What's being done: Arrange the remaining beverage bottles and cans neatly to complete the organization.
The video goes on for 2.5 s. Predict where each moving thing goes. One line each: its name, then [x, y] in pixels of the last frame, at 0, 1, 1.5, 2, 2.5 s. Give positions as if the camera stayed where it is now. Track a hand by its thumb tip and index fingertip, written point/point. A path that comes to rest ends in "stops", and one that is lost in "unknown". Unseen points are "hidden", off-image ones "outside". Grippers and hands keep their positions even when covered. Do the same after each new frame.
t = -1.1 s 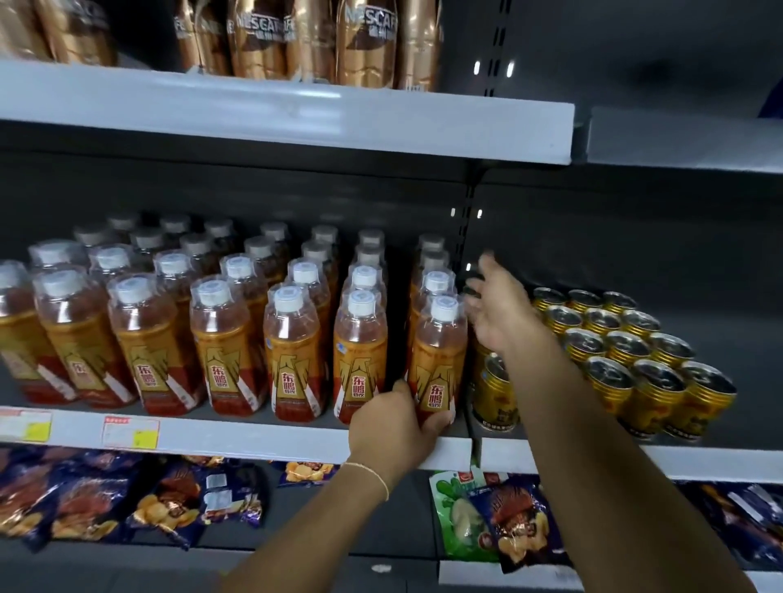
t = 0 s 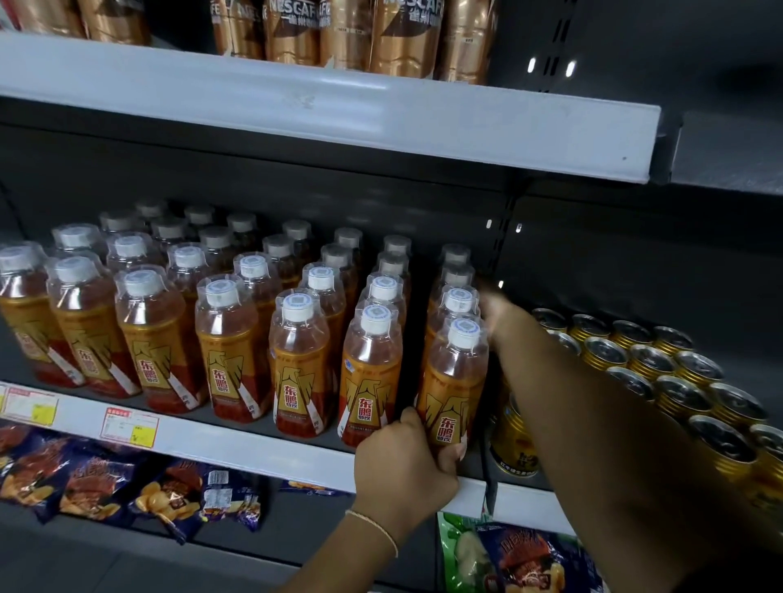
left hand: [454, 442]/[419, 430] [451, 435]/[411, 426] [444, 437]/[407, 439] [373, 432]/[368, 439] [365, 458]/[368, 441]
right hand: [470, 281]/[452, 294] [471, 299]/[441, 323] [500, 303]/[465, 328] [470, 376]/[469, 386] [460, 372]/[471, 395]

